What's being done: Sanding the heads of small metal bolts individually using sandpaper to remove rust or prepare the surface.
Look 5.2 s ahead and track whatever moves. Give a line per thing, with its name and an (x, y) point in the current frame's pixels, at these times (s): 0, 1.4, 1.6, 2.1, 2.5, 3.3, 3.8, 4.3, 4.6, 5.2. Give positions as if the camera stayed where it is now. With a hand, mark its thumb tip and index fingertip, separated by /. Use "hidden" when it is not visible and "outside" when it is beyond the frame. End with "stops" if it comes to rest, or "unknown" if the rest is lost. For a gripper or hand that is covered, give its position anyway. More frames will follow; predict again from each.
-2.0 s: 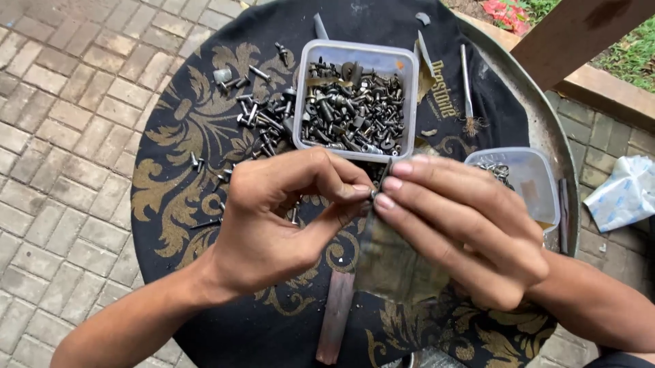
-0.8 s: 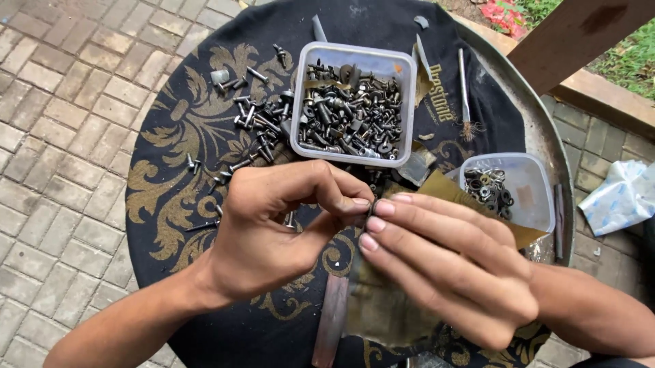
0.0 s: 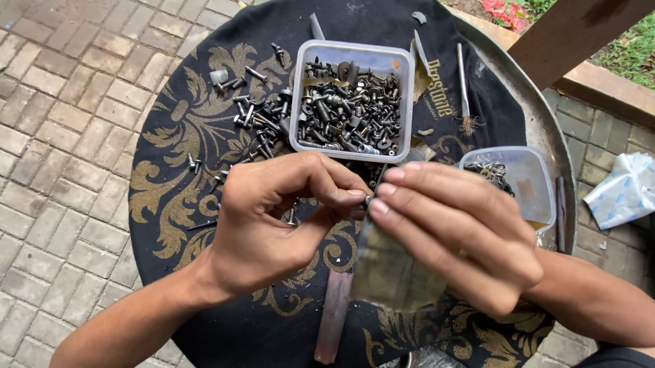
small metal bolt: (367, 200) (376, 202) (379, 206) (377, 206) (375, 201) (377, 199) (371, 187) (370, 194) stops
folded olive sandpaper sheet: (397, 266) (405, 274) (401, 279) (401, 287) (399, 278) (419, 279) (413, 280) (411, 282) (398, 284) (403, 302)
left hand: (362, 204)/(343, 211) (369, 204)/(373, 188) (373, 211)/(374, 195) (371, 211)/(374, 196) (370, 207)/(370, 192) (372, 214)/(373, 196) (363, 202)/(369, 183) (367, 208)/(370, 192) (363, 206)/(369, 190) (362, 204)/(368, 190)
right hand: (390, 240)/(376, 205) (423, 252)/(395, 214) (413, 252)/(387, 221) (409, 255)/(385, 224) (404, 254)/(381, 220) (419, 248)/(392, 201) (409, 253)/(385, 208) (410, 253)/(386, 209) (386, 250)/(378, 214) (387, 258)/(373, 234)

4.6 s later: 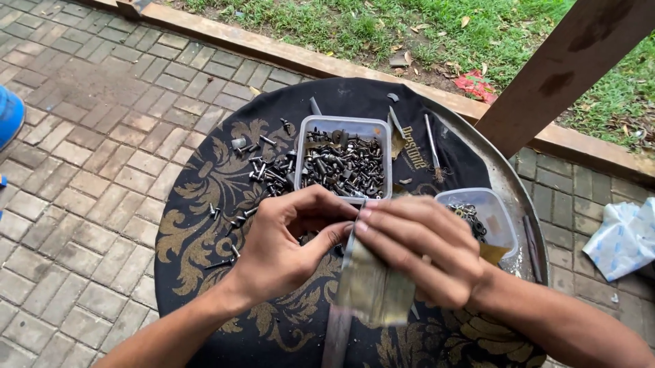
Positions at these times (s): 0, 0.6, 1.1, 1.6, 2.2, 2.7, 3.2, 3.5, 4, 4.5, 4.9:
right hand: (366, 254)/(359, 227) (367, 259)/(356, 241) (369, 261)/(352, 238) (372, 268)/(354, 243) (380, 249)/(361, 220) (377, 252)/(361, 222) (373, 258)/(358, 224) (363, 274)/(348, 247) (363, 267)/(352, 250) (371, 271)/(352, 245) (372, 270)/(356, 241)

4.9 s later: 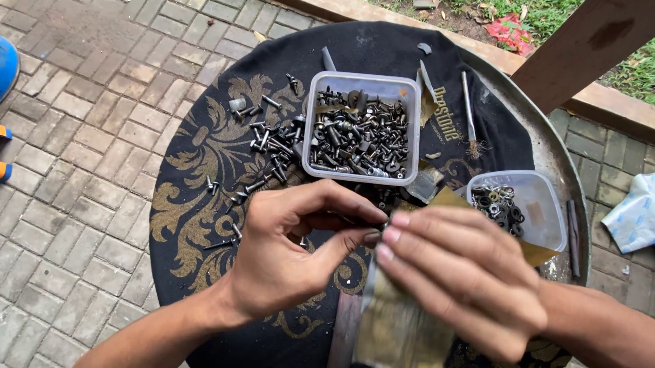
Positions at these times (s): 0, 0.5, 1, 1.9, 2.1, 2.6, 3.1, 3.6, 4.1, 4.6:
folded olive sandpaper sheet: (404, 315) (407, 319) (411, 319) (412, 324) (410, 313) (409, 320) (412, 320) (412, 314) (419, 309) (413, 303)
left hand: (374, 230)/(377, 218) (377, 232)/(377, 219) (374, 233)/(378, 220) (376, 230)/(377, 221) (383, 238)/(378, 219) (385, 240)/(377, 224) (388, 243)/(376, 229) (384, 243)/(377, 227) (384, 248)/(380, 224) (381, 238)/(382, 213)
right hand: (400, 292)/(380, 252) (396, 282)/(383, 261) (408, 295)/(386, 257) (407, 292)/(382, 264) (405, 281)/(392, 246) (405, 286)/(385, 260) (408, 296)/(387, 261) (410, 285)/(392, 249) (416, 278)/(399, 242) (414, 269)/(398, 241)

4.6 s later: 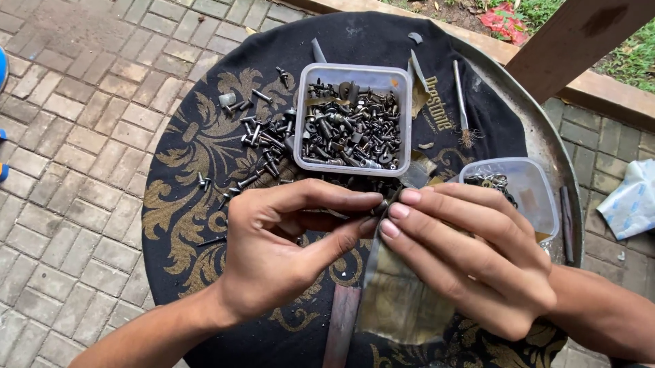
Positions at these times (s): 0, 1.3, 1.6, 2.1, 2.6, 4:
small metal bolt: (380, 209) (375, 212) (378, 215) (378, 221) (376, 223) (372, 214)
folded olive sandpaper sheet: (403, 290) (400, 293) (397, 302) (403, 309) (406, 305) (412, 269)
left hand: (372, 227)/(373, 201) (359, 210)/(370, 203) (358, 214)/(372, 205) (370, 226)/(375, 212) (368, 227)/(377, 215) (363, 219)/(372, 205)
right hand: (405, 257)/(388, 229) (395, 260)/(379, 226) (392, 266)/(373, 251) (394, 271)/(375, 252) (397, 272)/(383, 247) (394, 229)/(396, 200)

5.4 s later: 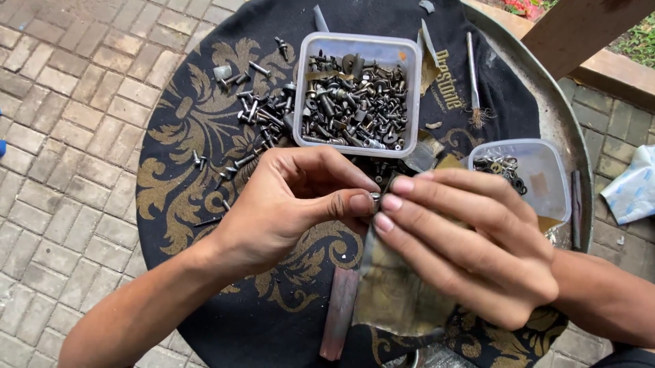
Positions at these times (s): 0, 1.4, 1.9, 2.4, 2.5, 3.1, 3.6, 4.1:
folded olive sandpaper sheet: (401, 281) (396, 288) (389, 301) (393, 301) (401, 281) (398, 286) (397, 280) (393, 301)
left hand: (367, 203)/(371, 192) (364, 209)/(370, 195) (365, 212)/(375, 196) (366, 211)/(371, 200) (368, 210)/(371, 199) (368, 205)/(374, 195) (366, 203)/(376, 191) (368, 218)/(380, 200)
right hand: (394, 240)/(380, 221) (392, 257)/(376, 229) (373, 256)/(364, 255) (384, 271)/(367, 252) (393, 241)/(380, 223) (390, 255)/(374, 230) (396, 243)/(376, 224) (375, 254)/(370, 248)

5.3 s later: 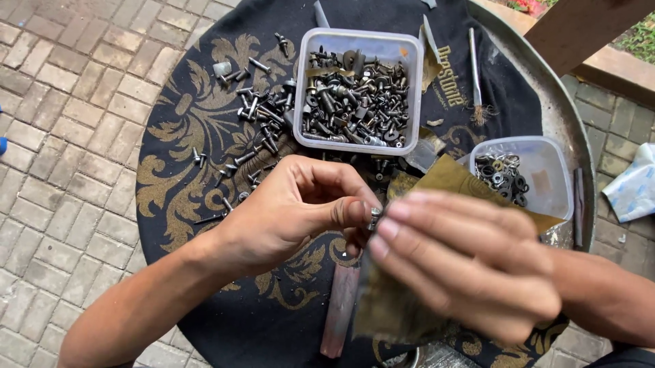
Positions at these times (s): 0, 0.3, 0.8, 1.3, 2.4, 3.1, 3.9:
small metal bolt: (375, 214) (377, 213) (375, 207) (375, 201) (377, 206) (373, 189) (374, 177)
folded olive sandpaper sheet: (399, 296) (400, 287) (394, 295) (383, 296) (434, 271) (453, 266) (447, 263)
left hand: (362, 211)/(376, 215) (366, 210)/(377, 214) (369, 210)/(375, 202) (365, 202)/(367, 202) (370, 204)/(376, 207) (371, 191)/(378, 179) (360, 184)/(371, 166)
right hand: (390, 262)/(375, 245) (391, 235)/(381, 231) (385, 253)/(372, 239) (377, 251)/(360, 248) (417, 232)/(407, 192) (430, 230)/(413, 187) (431, 224)/(410, 189)

